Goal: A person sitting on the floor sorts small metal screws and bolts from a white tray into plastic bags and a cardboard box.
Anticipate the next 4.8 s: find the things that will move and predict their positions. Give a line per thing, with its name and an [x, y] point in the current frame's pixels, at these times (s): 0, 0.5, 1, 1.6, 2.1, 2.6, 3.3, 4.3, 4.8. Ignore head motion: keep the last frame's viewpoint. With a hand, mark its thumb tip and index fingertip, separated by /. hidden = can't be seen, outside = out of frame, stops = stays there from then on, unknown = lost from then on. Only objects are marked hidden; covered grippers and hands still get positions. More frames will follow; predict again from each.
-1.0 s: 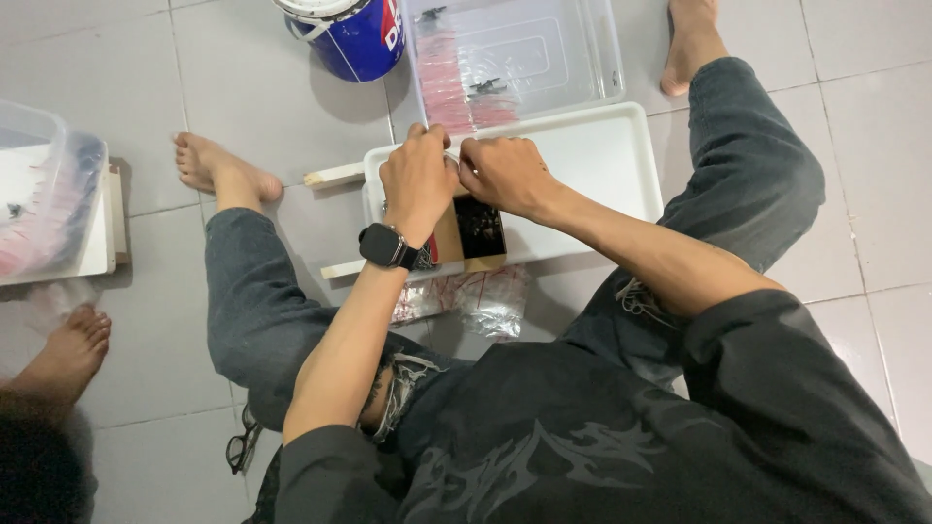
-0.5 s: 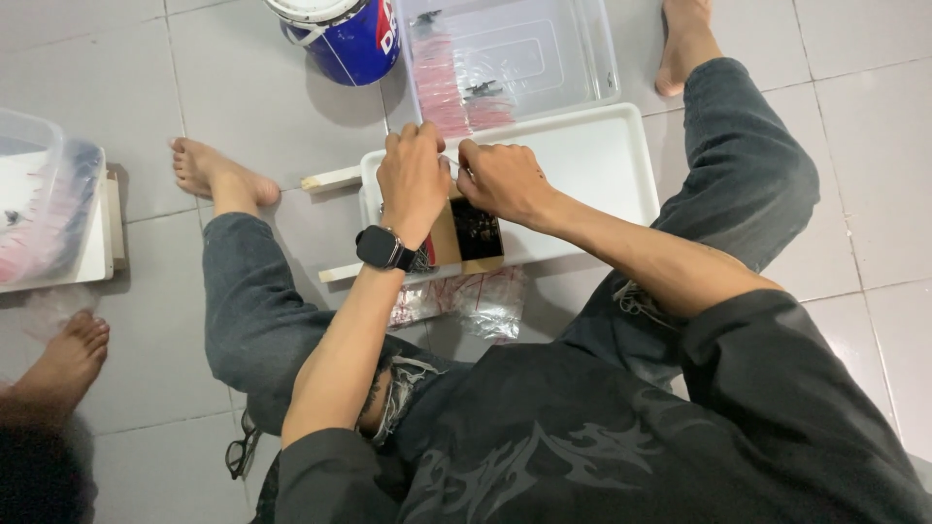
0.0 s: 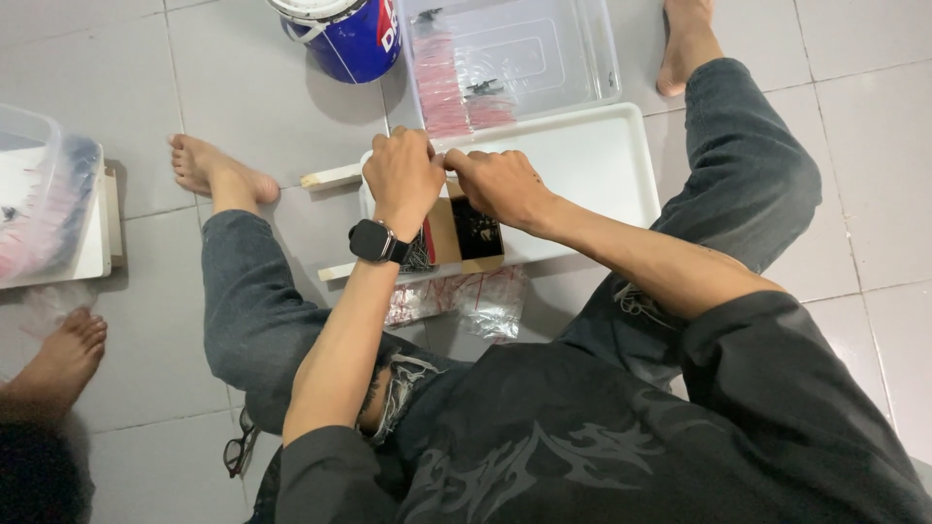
small clear plastic bag: [441, 157] [458, 175] [458, 175] [444, 169] [448, 174] stops
left hand: [438, 162]/[427, 163] [449, 171]/[442, 170] [440, 172]/[440, 157] [419, 166]/[421, 164] [425, 171]/[429, 168] [440, 173]/[435, 172] [430, 166]/[424, 164] stops
right hand: [471, 171]/[459, 166] [471, 199]/[472, 186] [470, 199]/[478, 192] [462, 189]/[465, 183] [474, 191]/[466, 188] [469, 199]/[466, 195] [471, 187]/[469, 168] [480, 255]/[467, 234] [474, 255]/[469, 243]

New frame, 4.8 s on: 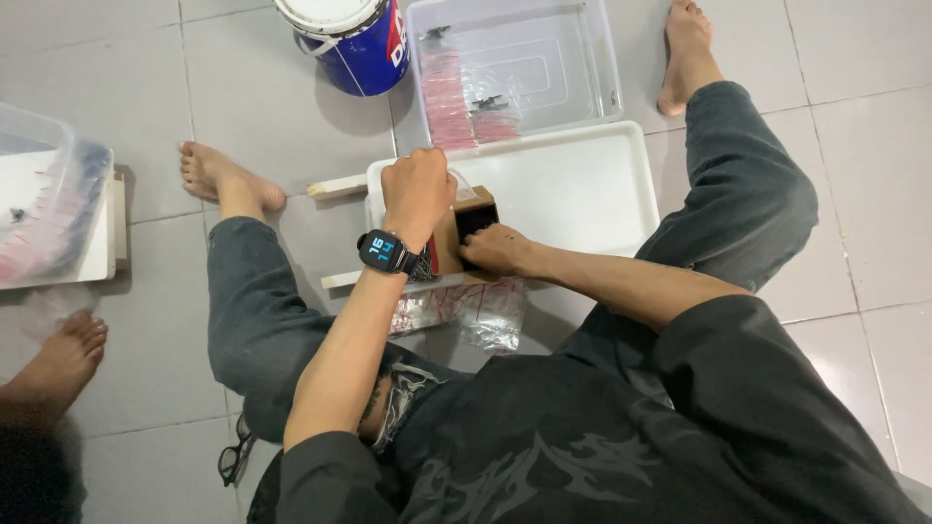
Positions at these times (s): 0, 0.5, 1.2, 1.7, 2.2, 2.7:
small clear plastic bag: [460, 185] [451, 186] [450, 175] [452, 173] stops
right hand: [475, 265]/[470, 253] [485, 251]/[471, 243] [466, 185]/[464, 175] [469, 185]/[466, 177] [472, 174]/[469, 166] [475, 187]/[471, 185]

